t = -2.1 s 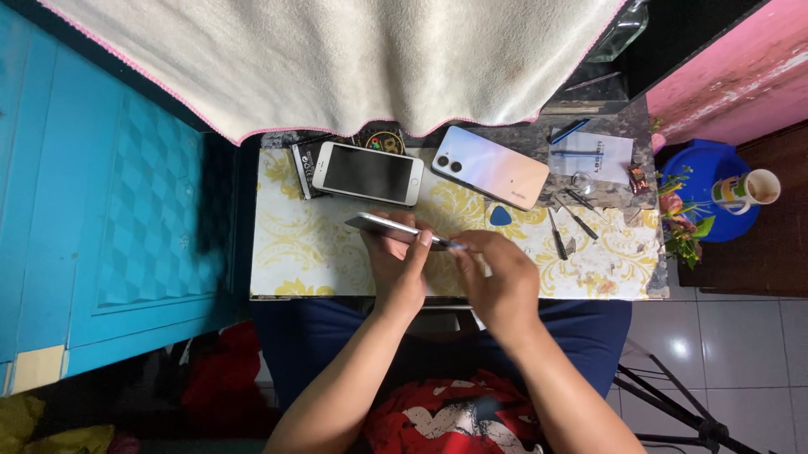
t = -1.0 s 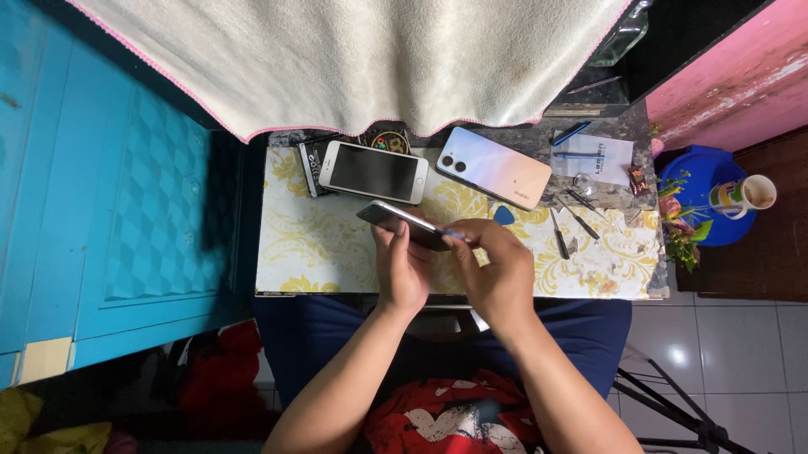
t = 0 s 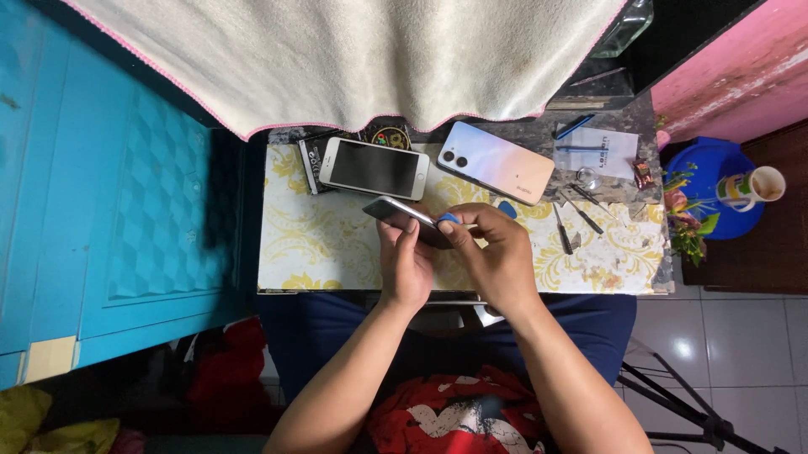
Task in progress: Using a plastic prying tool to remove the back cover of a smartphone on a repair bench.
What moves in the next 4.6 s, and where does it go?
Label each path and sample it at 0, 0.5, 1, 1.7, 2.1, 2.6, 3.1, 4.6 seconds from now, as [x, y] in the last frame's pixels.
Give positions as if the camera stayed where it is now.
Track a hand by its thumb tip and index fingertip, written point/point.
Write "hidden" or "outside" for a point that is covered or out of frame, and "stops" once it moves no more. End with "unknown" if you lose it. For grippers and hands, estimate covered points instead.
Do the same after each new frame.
silver smartphone with black screen: [408, 222] [409, 220] [412, 217] [414, 215] [423, 222] [410, 210] [403, 203] [405, 226]
blue plastic prying pick: [447, 219] [449, 217] [450, 211] [445, 205] [469, 210] [487, 216] [469, 226] hidden
left hand: [411, 219]/[401, 220] [420, 219]/[404, 212] [427, 219]/[408, 203] [440, 221]/[420, 206] [464, 237]/[403, 195] [415, 214]/[388, 176] [389, 211]/[365, 176] [418, 223]/[365, 186]
right hand: [445, 223]/[450, 228] [446, 223]/[451, 227] [448, 216]/[450, 223] [440, 206]/[446, 211] [472, 210]/[469, 214] [483, 222]/[488, 210] [466, 227]/[470, 221] [465, 239]/[460, 230]

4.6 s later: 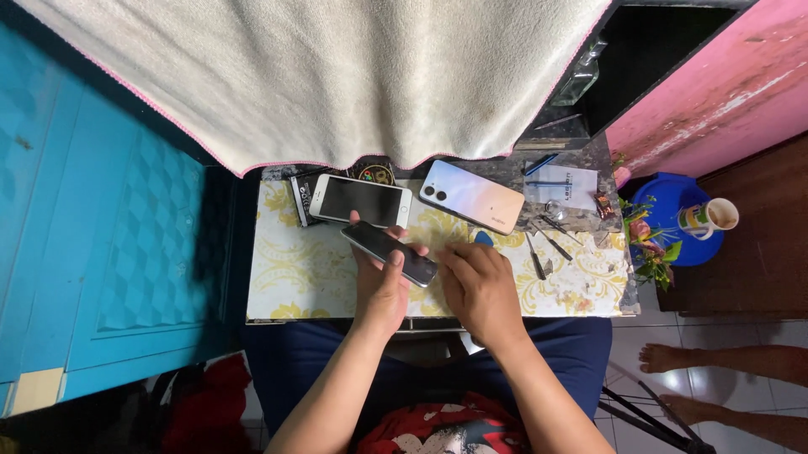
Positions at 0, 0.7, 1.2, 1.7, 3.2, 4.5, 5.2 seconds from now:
silver smartphone with black screen: [389, 253] [376, 255] [355, 244] [355, 249] [361, 249] stops
blue plastic prying pick: hidden [451, 252] [433, 253] hidden [406, 274] stops
left hand: [401, 250]/[352, 217] [380, 249]/[337, 220] [350, 239]/[320, 210] [352, 245]/[314, 215] [363, 254]/[327, 214] stops
right hand: [445, 264]/[440, 256] [460, 269]/[462, 265] [433, 255]/[426, 252] [407, 272]/[399, 267] [410, 273]/[405, 271] [408, 276]/[401, 268] [411, 275]/[410, 271]

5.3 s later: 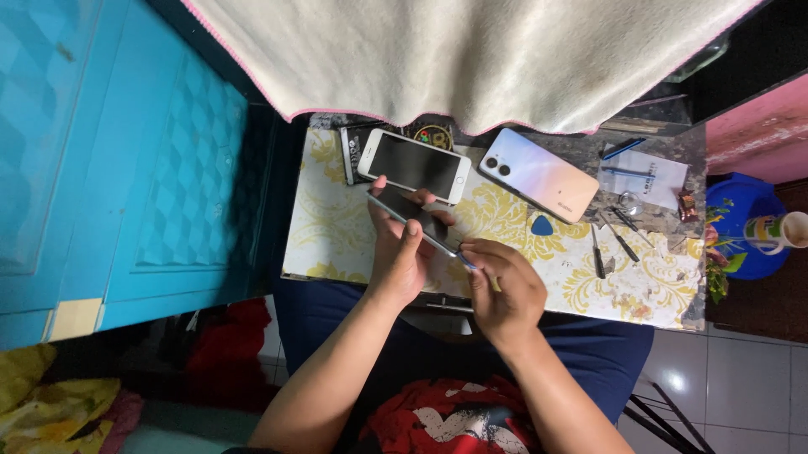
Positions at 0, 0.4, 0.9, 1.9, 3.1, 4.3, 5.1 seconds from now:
silver smartphone with black screen: [414, 222] [413, 221] [417, 219] [438, 227] [429, 219] [440, 221] [438, 221]
blue plastic prying pick: [466, 261] [470, 255] [478, 249] [496, 256] [463, 244] [464, 234] [457, 232]
left hand: [413, 224]/[382, 180] [414, 220]/[377, 177] [427, 221]/[378, 180] [440, 226]/[397, 185] [448, 229]/[409, 191] [435, 228]/[414, 191] [434, 227]/[414, 193]
right hand: [467, 262]/[465, 258] [466, 254]/[466, 254] [475, 248]/[475, 248] [497, 259]/[495, 255] [466, 246]/[465, 245] [455, 230]/[464, 234] [448, 229]/[454, 231]

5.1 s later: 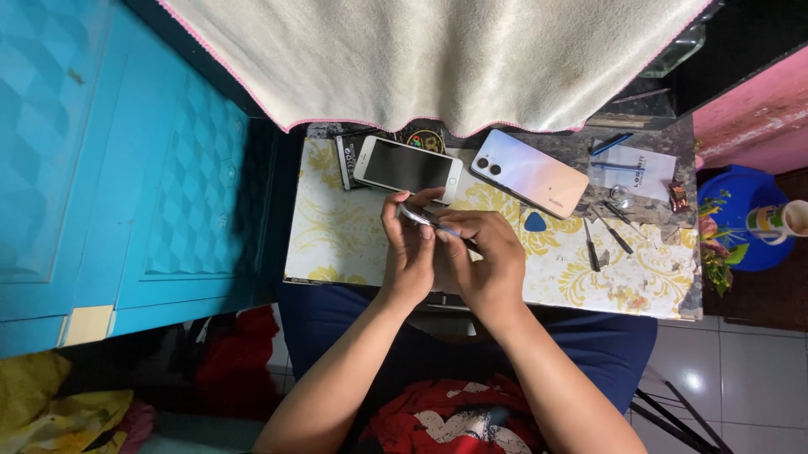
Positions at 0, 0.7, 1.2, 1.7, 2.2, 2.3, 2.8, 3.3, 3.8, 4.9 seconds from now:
blue plastic prying pick: [448, 231] [438, 227] [446, 235] [450, 240] [481, 249] [483, 251] [472, 255] [468, 253] [470, 255] [463, 261]
left hand: [427, 228]/[407, 196] [419, 224]/[403, 192] [451, 244]/[396, 185] [400, 204]/[431, 192] [447, 237]/[388, 182] [445, 235]/[389, 181] [447, 240]/[389, 187] [449, 243]/[377, 193] [449, 244]/[377, 194] [448, 250]/[394, 198]
right hand: [439, 228]/[445, 229] [433, 226]/[435, 227] [441, 236]/[441, 230] [455, 249]/[457, 237] [480, 255]/[477, 246] [485, 257]/[483, 250] [480, 264]/[477, 247] [476, 259]/[470, 247] [480, 254]/[472, 249] [468, 264]/[469, 256]

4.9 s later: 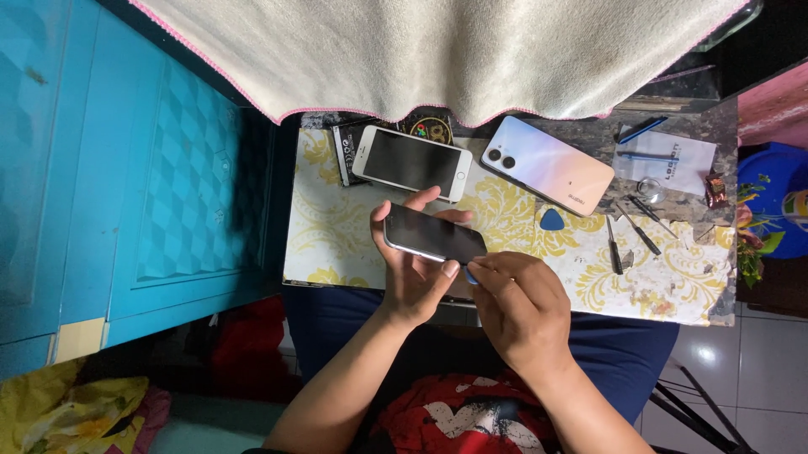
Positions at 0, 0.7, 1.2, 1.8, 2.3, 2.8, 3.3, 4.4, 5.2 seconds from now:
blue plastic prying pick: [470, 274] [468, 270] [474, 260] [457, 263] [469, 258] [511, 255] [475, 277] [465, 271] [465, 271]
left hand: [453, 264]/[392, 207] [458, 268]/[400, 210] [491, 268]/[391, 204] [481, 261]/[402, 221] [485, 256]/[412, 215] [463, 251]/[385, 180] [432, 244]/[386, 174] [421, 239]/[377, 176] [424, 240]/[382, 179]
right hand: [475, 276]/[476, 268] [474, 267]/[470, 264] [473, 259]/[474, 257] [467, 266]/[459, 259] [468, 258]/[470, 256] [512, 257]/[505, 255] [479, 275]/[477, 276] [472, 264]/[471, 272] [472, 265]/[471, 273]

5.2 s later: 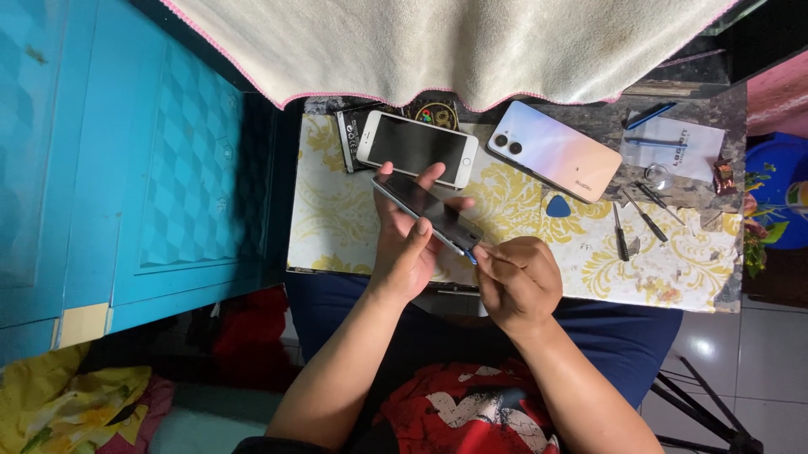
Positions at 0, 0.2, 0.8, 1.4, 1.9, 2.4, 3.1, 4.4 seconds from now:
silver smartphone with black screen: [428, 214] [428, 215] [426, 216] [436, 215] [464, 222] [463, 221] [471, 229] [446, 232]
blue plastic prying pick: [471, 256] [471, 258] [464, 257] [519, 195] stops
left hand: [430, 224]/[387, 163] [430, 223]/[387, 163] [424, 224]/[387, 164] [445, 235]/[387, 165] [476, 253]/[422, 170] [466, 251]/[413, 165] [416, 227]/[422, 178] [384, 212]/[401, 182]
right hand: [478, 250]/[477, 258] [479, 249]/[476, 260] [473, 250]/[469, 260] [528, 225]/[522, 198] [485, 276]/[507, 207] [491, 268]/[512, 205] [518, 259]/[541, 193] [470, 291]/[488, 262]

